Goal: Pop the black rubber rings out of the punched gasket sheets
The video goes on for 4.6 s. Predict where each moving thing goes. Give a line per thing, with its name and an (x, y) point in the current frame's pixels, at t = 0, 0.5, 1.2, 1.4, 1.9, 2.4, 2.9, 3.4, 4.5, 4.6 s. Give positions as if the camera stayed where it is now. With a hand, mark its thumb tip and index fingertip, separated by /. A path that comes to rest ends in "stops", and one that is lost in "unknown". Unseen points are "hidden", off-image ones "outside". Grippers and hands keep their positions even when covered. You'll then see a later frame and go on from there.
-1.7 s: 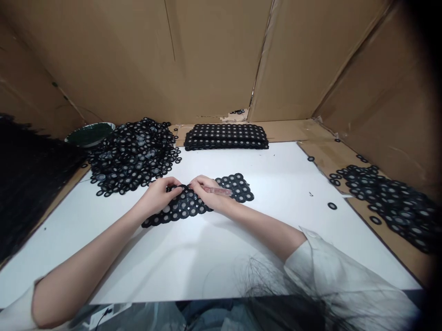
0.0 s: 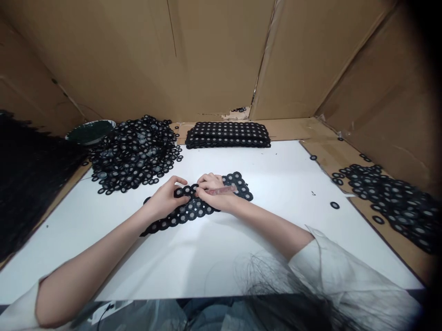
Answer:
black punched rubber gasket sheet: (195, 203) (195, 205) (195, 200) (193, 198) stops
pink patterned tweezers: (218, 190) (220, 193) (220, 201) (216, 201) (222, 200) (229, 185) (221, 189) (219, 187) (227, 206) (227, 206)
left hand: (190, 196)/(187, 187) (190, 201)/(184, 198) (193, 205)/(188, 209) (193, 206)/(189, 207) (189, 202)/(186, 196) (187, 204)/(185, 194) (191, 183)/(191, 184) (189, 183)/(187, 185) (187, 189)/(182, 195) (187, 189)/(183, 194)
right hand: (197, 189)/(198, 199) (198, 190)/(204, 201) (200, 198)/(205, 206) (199, 194)/(203, 202) (199, 199)/(204, 207) (201, 184)/(204, 194) (200, 179)/(203, 189) (200, 183)/(203, 194) (203, 190)/(204, 199) (202, 191)/(203, 201)

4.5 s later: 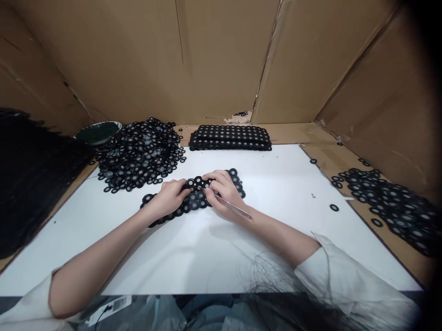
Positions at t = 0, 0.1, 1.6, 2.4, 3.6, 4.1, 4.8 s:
black punched rubber gasket sheet: (195, 196) (194, 196) (194, 191) (192, 191) (192, 189) (190, 198) (186, 201)
pink patterned tweezers: (230, 205) (230, 205) (222, 195) (223, 191) (225, 188) (227, 186) (216, 185)
left hand: (190, 189)/(186, 194) (191, 188)/(186, 193) (192, 193)/(187, 193) (191, 201)/(188, 202) (194, 194)/(193, 193) (193, 190)/(188, 196) (195, 190)/(189, 195)
right hand: (207, 190)/(207, 198) (205, 191)/(207, 200) (202, 193)/(208, 204) (204, 191)/(207, 202) (205, 183)/(208, 194) (204, 182)/(206, 193) (198, 181)/(203, 186)

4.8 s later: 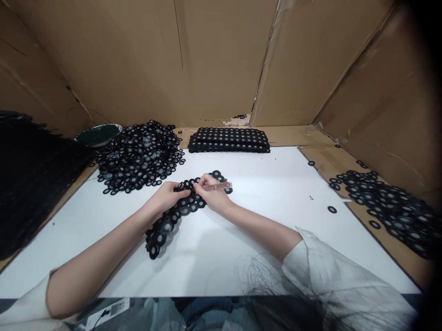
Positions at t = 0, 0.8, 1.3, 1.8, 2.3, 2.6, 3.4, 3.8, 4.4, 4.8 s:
black punched rubber gasket sheet: (185, 203) (184, 213) (180, 210) (179, 210) (180, 213) (179, 214) (181, 213) (183, 218) (189, 209) (194, 209)
pink patterned tweezers: (215, 187) (211, 189) (209, 184) (211, 186) (214, 178) (199, 196) (363, 164) (212, 190) (224, 192) (226, 190)
left hand: (193, 192)/(188, 197) (194, 196)/(189, 202) (188, 189)/(184, 195) (187, 190)/(185, 195) (188, 195)/(188, 195) (189, 195)/(191, 193) (186, 196)/(187, 192) (192, 196)/(197, 190) (184, 195)/(176, 195) (202, 195)/(203, 190)
right hand: (196, 183)/(201, 188) (192, 188)/(199, 192) (191, 183)/(194, 187) (197, 184)/(199, 182) (201, 172)/(199, 180) (190, 196)/(183, 193) (355, 158)/(362, 152) (200, 197)/(201, 184) (212, 193)/(217, 188) (212, 190)/(215, 188)

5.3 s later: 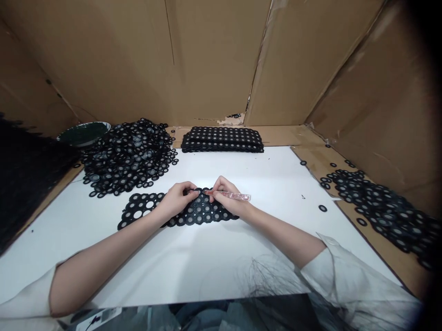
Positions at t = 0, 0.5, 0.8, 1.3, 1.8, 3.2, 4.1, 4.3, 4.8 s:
pink patterned tweezers: (228, 195) (222, 201) (229, 195) (226, 204) (236, 194) (233, 207) (225, 210) (237, 201) (235, 209)
left hand: (200, 192)/(199, 194) (200, 193)/(201, 198) (199, 192)/(197, 194) (200, 203)/(199, 193) (197, 208)/(198, 207) (195, 212)/(198, 201) (197, 215)/(197, 204) (193, 215)/(194, 214) (199, 216)/(194, 218)
right hand: (216, 193)/(216, 192) (210, 195)/(209, 194) (213, 195)/(217, 205) (210, 202)/(211, 208) (218, 198)/(221, 208) (215, 212)/(215, 220) (212, 207)/(215, 217) (219, 204)/(220, 216) (219, 208)/(216, 214)

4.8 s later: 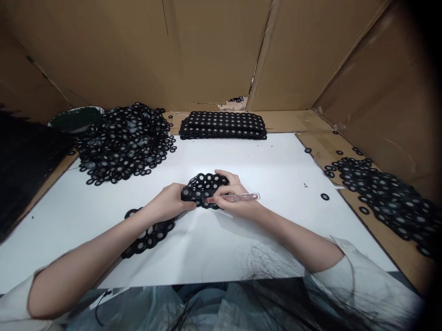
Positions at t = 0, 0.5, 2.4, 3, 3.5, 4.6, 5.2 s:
black punched rubber gasket sheet: (191, 194) (185, 190) (184, 194) (184, 195) (184, 195) (187, 197) (185, 210)
pink patterned tweezers: (235, 198) (237, 191) hidden (233, 189) (236, 187) (237, 189) (240, 187)
left hand: (197, 204)/(193, 206) (198, 198)/(196, 198) (198, 193)/(200, 194) (198, 191)/(201, 191) (198, 190)/(200, 191) (202, 195)/(199, 202) (197, 189)/(199, 192)

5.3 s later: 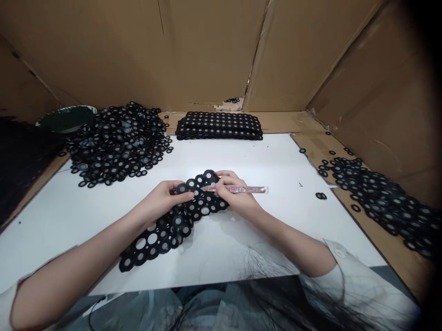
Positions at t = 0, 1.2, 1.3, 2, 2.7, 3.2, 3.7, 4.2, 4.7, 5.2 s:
black punched rubber gasket sheet: (182, 212) (183, 224) (183, 223) (183, 224) (182, 223) (182, 226) (182, 220) (181, 222) (185, 226) (199, 220)
pink patterned tweezers: (236, 189) (222, 210) (231, 199) (235, 197) (233, 202) (225, 207) (235, 194) (237, 201) (230, 194) (261, 184)
left hand: (196, 191)/(197, 194) (198, 195)/(203, 195) (198, 194)/(201, 197) (196, 191)/(196, 195) (195, 191)/(196, 195) (196, 193)/(196, 197) (195, 189)/(196, 186) (195, 189)/(196, 194) (207, 189)/(204, 187) (226, 183)/(222, 187)
right hand: (216, 185)/(219, 195) (205, 197)/(214, 201) (207, 194)/(217, 199) (209, 190)/(221, 197) (209, 191)/(219, 198) (204, 194)/(212, 201) (212, 187)/(222, 195) (213, 190)/(221, 194) (213, 185)/(220, 187) (240, 181)/(249, 183)

